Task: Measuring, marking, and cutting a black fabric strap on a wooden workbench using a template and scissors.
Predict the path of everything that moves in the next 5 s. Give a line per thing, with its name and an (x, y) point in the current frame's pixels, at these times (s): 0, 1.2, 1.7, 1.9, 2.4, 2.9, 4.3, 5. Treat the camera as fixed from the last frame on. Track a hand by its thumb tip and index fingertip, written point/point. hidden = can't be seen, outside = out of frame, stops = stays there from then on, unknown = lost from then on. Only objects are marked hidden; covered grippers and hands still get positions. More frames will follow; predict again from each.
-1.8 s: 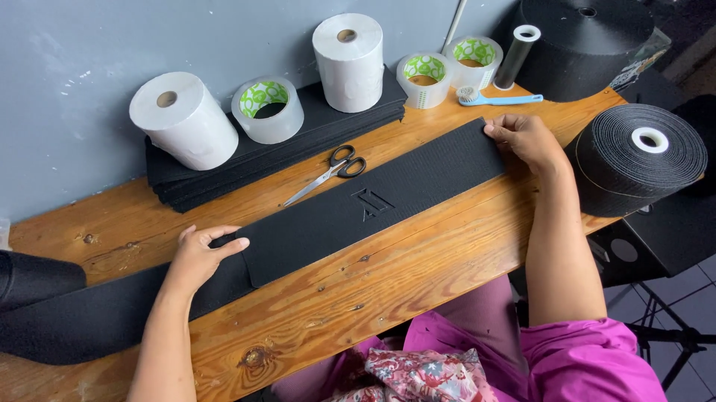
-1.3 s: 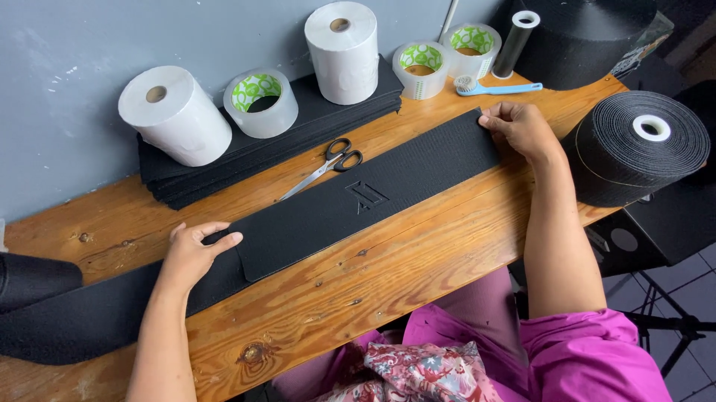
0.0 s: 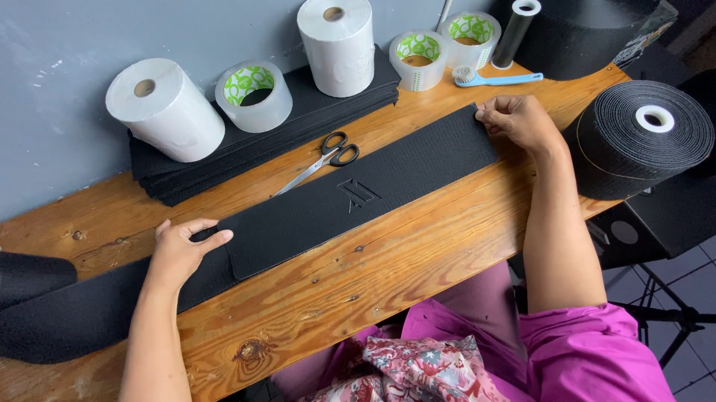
black template with cut-out logo: (359, 192) (376, 185) (395, 180) (395, 178) (393, 176) (397, 178) (390, 181) (392, 181)
partly unrolled black fabric strap roll: (95, 309) (104, 307) (113, 309) (124, 306) (132, 306) (130, 309) (130, 319) (124, 321)
left hand: (228, 232)/(218, 226) (252, 225)/(244, 216) (262, 223)/(261, 218) (263, 222)/(263, 217) (264, 224)/(263, 210) (264, 225)/(264, 218) (274, 232)/(273, 221) (263, 232)/(268, 223)
right hand: (475, 114)/(478, 116) (490, 107)/(488, 107) (502, 103)/(504, 103) (504, 100)/(508, 100) (506, 98)/(507, 96) (506, 97)/(508, 97) (302, 322)/(285, 261) (308, 316)/(291, 260)

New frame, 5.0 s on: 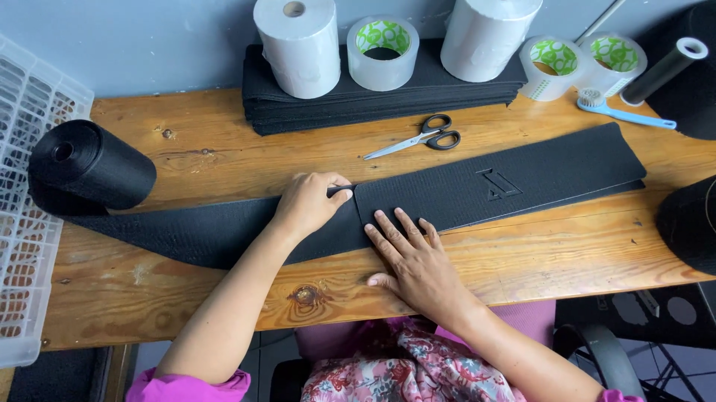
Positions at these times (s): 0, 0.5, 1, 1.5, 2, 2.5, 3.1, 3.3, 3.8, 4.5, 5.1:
black template with cut-out logo: (499, 184) (497, 184) (458, 174) (436, 169) (427, 169) (436, 167) (432, 170) (438, 167) (450, 172) (453, 180) (447, 185)
partly unrolled black fabric strap roll: (201, 232) (196, 234) (164, 217) (155, 196) (148, 189) (146, 195) (144, 199) (149, 198) (157, 204) (160, 209) (164, 210)
left hand: (346, 192)/(350, 185) (353, 195)/(353, 189) (316, 179)/(316, 166) (295, 162)/(291, 151) (285, 160)/(280, 150) (290, 164)/(292, 154) (287, 165)/(290, 157) (290, 165)/(291, 160) (304, 166)/(307, 157) (312, 178)/(309, 168) (310, 178)/(314, 164)
right hand: (368, 286)/(367, 228) (365, 279)/(365, 228) (502, 155)/(509, 131) (559, 131)/(562, 129) (565, 127)/(584, 107) (586, 113)/(586, 128) (576, 129)/(577, 127) (590, 115)/(598, 139) (595, 124)/(581, 125) (582, 146)/(588, 118) (459, 140)/(450, 129)

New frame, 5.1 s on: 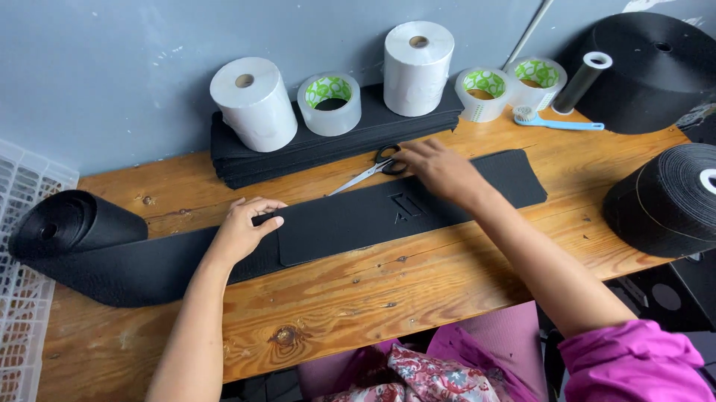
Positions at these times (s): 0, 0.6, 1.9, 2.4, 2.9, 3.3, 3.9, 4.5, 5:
black template with cut-out logo: (408, 209) (409, 216) (392, 204) stops
partly unrolled black fabric strap roll: (143, 269) (137, 269) (135, 266) (132, 269) (131, 274) (133, 282) (133, 280) (130, 279) (127, 276)
black-handled scissors: (375, 169) (495, 148) (570, 153) stops
left hand: (281, 220)/(284, 208) (284, 222)/(286, 209) (271, 215)/(271, 202) (274, 214)/(275, 198) (269, 221)/(269, 213) (272, 228)/(274, 217) (272, 227)/(274, 218) (270, 224)/(271, 214) (266, 221)/(262, 216)
right hand: (412, 167)/(402, 159) (502, 154)/(502, 146) (505, 141)/(510, 151) (512, 150)/(512, 149) (511, 153)/(520, 152) stops

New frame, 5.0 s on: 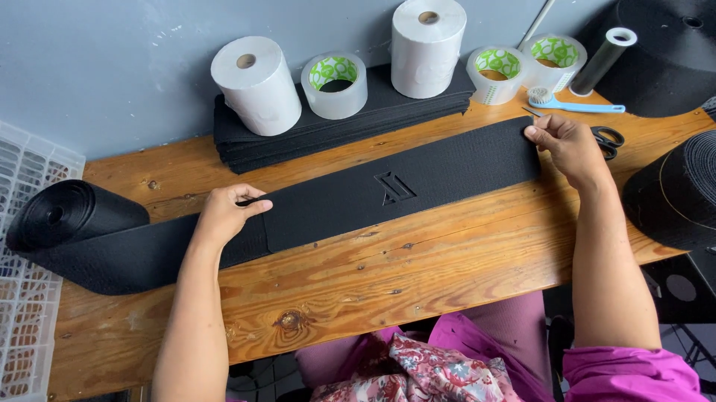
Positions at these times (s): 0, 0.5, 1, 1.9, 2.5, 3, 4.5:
partly unrolled black fabric strap roll: (134, 258) (134, 256) (133, 252) (132, 247) stops
left hand: (271, 204)/(267, 199) (271, 205)/(267, 199) (268, 201)/(264, 195) (266, 199)/(262, 193) (264, 197)/(259, 193) (263, 197)/(257, 193) (260, 197)/(253, 195)
right hand: (526, 130)/(537, 138) (528, 130)/(532, 133) (527, 133)/(535, 139) (523, 146)/(534, 152) (529, 148)/(537, 161) (528, 148)/(539, 163) (520, 155)/(535, 169)

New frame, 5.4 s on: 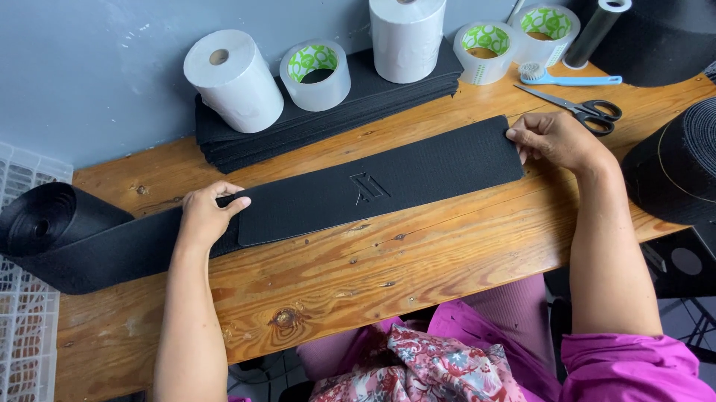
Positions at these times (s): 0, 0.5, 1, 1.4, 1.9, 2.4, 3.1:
black template with cut-out logo: (375, 186) (375, 185) (386, 183) (422, 179) (420, 191) (417, 191) (446, 189)
partly unrolled black fabric strap roll: (117, 251) (119, 251) (125, 258) (173, 269) (179, 269) (178, 271) (148, 274)
left hand: (247, 200)/(242, 194) (247, 199)/(241, 195) (258, 201)/(253, 198) (297, 210)/(293, 207) (303, 213)/(303, 204) (307, 218)/(306, 205) (279, 221)/(260, 235)
right hand: (508, 134)/(529, 146) (509, 128)/(520, 147) (515, 126)/(526, 144) (550, 111)/(562, 112) (324, 202)/(321, 192) (316, 206)/(319, 200) (334, 201)/(340, 203)

